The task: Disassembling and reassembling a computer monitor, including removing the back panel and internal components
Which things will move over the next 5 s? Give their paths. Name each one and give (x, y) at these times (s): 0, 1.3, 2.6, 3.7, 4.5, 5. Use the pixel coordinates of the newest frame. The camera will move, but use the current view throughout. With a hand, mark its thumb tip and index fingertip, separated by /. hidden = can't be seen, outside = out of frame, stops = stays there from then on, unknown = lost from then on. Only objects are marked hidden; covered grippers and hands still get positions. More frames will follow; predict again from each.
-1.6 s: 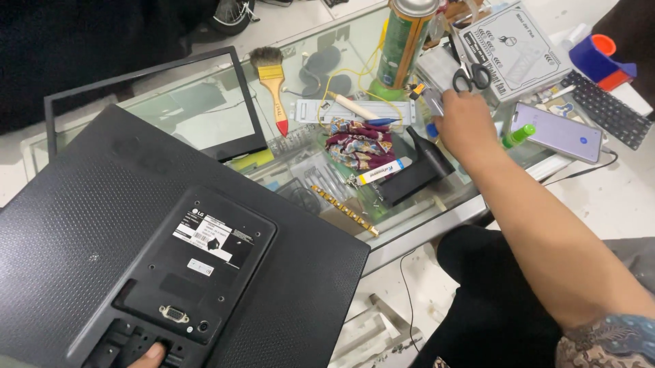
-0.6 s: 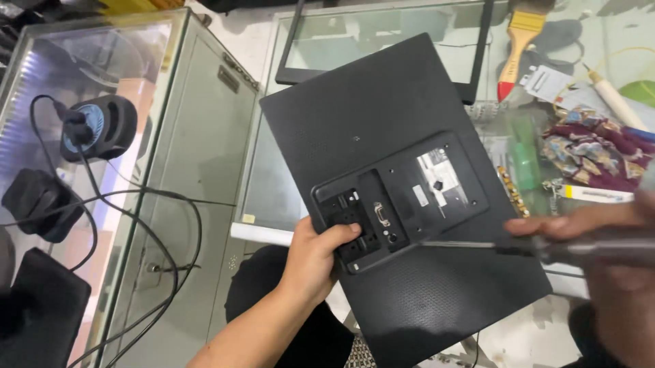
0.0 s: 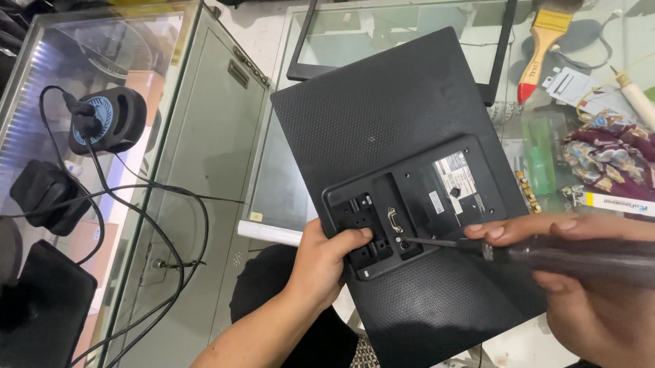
black monitor back panel: (414, 202) (418, 209) (403, 204) (410, 201) (405, 204) (399, 192)
clear-handled screwdriver: (522, 252) (497, 285) (498, 278) (499, 292) (494, 294) (481, 301)
right hand: (550, 270)/(566, 234) (506, 310)/(490, 254) (575, 300)/(573, 244) (571, 332)/(519, 276) (545, 352)/(512, 286) (519, 365)/(562, 324)

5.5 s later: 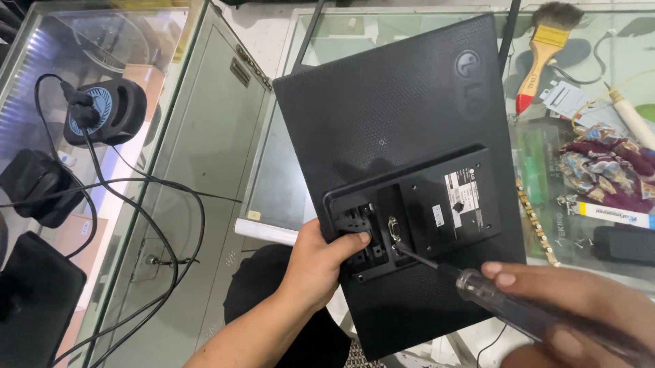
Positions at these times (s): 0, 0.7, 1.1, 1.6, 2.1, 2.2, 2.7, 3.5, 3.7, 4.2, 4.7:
black monitor back panel: (404, 196) (345, 137) (251, 114) (293, 154) (307, 152) (311, 153) (315, 157) (312, 153) (293, 128) (293, 103) (265, 104)
clear-handled screwdriver: (474, 287) (468, 274) (429, 239) (429, 246) (427, 255) (428, 252) (421, 254) (417, 259) (426, 246) (401, 230) (415, 290)
left hand: (366, 238)/(366, 225) (325, 219)/(321, 200) (287, 214)/(269, 195) (319, 223)/(308, 202) (325, 226)/(316, 209) (328, 228)/(318, 213) (320, 230)/(314, 225) (329, 227)/(312, 209) (325, 222)/(306, 198) (310, 203)/(300, 181) (301, 217)/(272, 189)

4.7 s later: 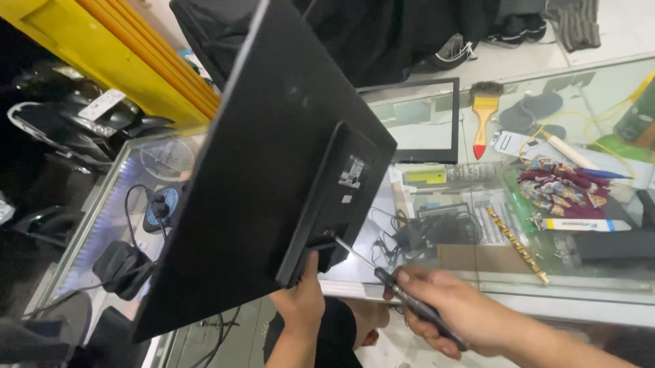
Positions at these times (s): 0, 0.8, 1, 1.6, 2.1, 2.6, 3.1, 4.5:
black monitor back panel: (281, 179) (418, 227) (412, 224) (393, 231) (388, 229) (394, 224) stops
clear-handled screwdriver: (397, 289) (602, 216) (600, 214) outside outside outside outside hidden
long silver metal bracket: (558, 155) (558, 155) (558, 155) (558, 155) (558, 155) (558, 155) (558, 155) (570, 165)
left hand: (313, 252)/(291, 235) (388, 256)/(406, 241) (387, 256)/(403, 240) (402, 302)/(400, 251) (403, 300)/(402, 253) (412, 285)/(404, 248) (412, 281)/(406, 254) (402, 271)/(398, 251)
right hand: (400, 273)/(403, 302) (614, 230)/(590, 232) (614, 228)/(595, 231) outside outside outside (550, 188)/(579, 151) (627, 181)/(630, 162)

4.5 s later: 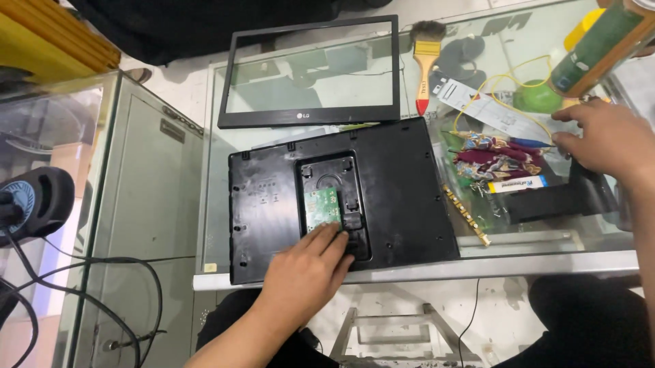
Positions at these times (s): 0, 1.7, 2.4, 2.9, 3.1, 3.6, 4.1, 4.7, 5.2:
black monitor back panel: (338, 202) (338, 202) (338, 202) (338, 202) (338, 202) (338, 202) (338, 202) (343, 216) (345, 219)
long silver metal bracket: (504, 118) (530, 98) (457, 103) (350, 192) (347, 205) (323, 221) (304, 231) (313, 196) (319, 192)
left hand: (350, 259)/(344, 237) (268, 220)/(270, 206) (236, 218)/(226, 181) (281, 211)/(278, 202) (280, 216)/(271, 225) (259, 207)/(254, 194) (282, 209)/(290, 191) (335, 182)/(306, 147) (338, 183)/(312, 148)
right hand: (556, 135)/(559, 115) (594, 104)/(609, 98) (538, 139)/(501, 151) (409, 178)/(408, 170) (402, 193)/(398, 187) (381, 271)/(363, 219) (357, 296)/(342, 295) (412, 234)/(425, 170) (411, 242)/(424, 173)

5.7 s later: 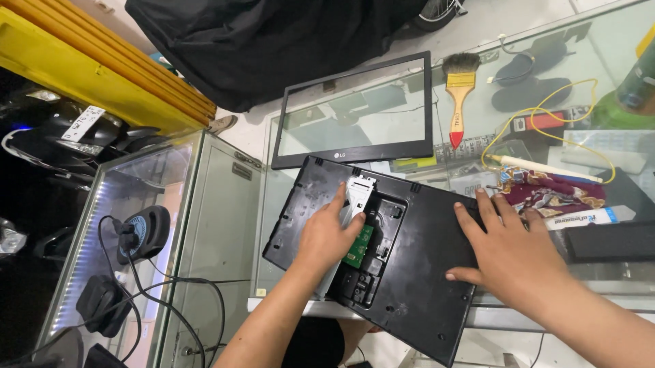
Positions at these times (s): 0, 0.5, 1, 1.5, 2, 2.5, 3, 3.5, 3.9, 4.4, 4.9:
black monitor back panel: (376, 250) (376, 245) (392, 239) (381, 242) stops
long silver metal bracket: (348, 223) (351, 223) (333, 228) (369, 204) (402, 241) (352, 220) (355, 225) (355, 221) (354, 217) (353, 225) (348, 225)
left hand: (362, 215)/(342, 181) (365, 214)/(348, 179) (326, 200)/(331, 196) (332, 204)/(293, 185) (380, 276)/(400, 230) (362, 236)/(346, 198) (369, 239)/(350, 203) (365, 235)/(351, 199) (363, 232)/(353, 198) (364, 236)/(352, 200) (339, 220)/(337, 201)
right hand: (449, 277)/(460, 205) (454, 252)/(466, 191) (489, 185)/(485, 174) (427, 237)/(420, 231) (447, 215)/(445, 227) (455, 242)/(468, 185) (458, 246)/(468, 187) (458, 249)/(470, 188) (456, 248)/(470, 186) (460, 249)/(471, 188) (462, 245)/(471, 187)

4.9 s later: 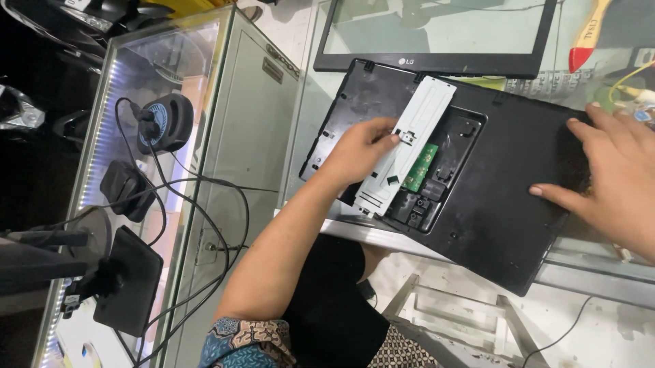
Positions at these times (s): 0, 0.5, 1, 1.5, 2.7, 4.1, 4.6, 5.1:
black monitor back panel: (442, 172) (453, 166) (450, 165) (449, 174) (446, 182) (487, 146) (490, 149) (485, 152)
long silver metal bracket: (406, 145) (401, 123) (407, 138) (412, 151) (410, 148) (447, 117) stops
left hand: (399, 137)/(397, 114) (386, 127)/(391, 123) (394, 137)/(398, 135) (402, 151)/(400, 146) (420, 170)/(416, 112) (399, 147)/(403, 134) (404, 156)/(400, 154) (402, 156)/(398, 154)
right hand: (537, 189)/(574, 122) (546, 189)/(576, 118) (547, 188)/(576, 119) (542, 184)/(570, 117) (571, 135)/(577, 129) (647, 116)/(652, 107) (643, 116)/(640, 103) (638, 119)/(650, 110)

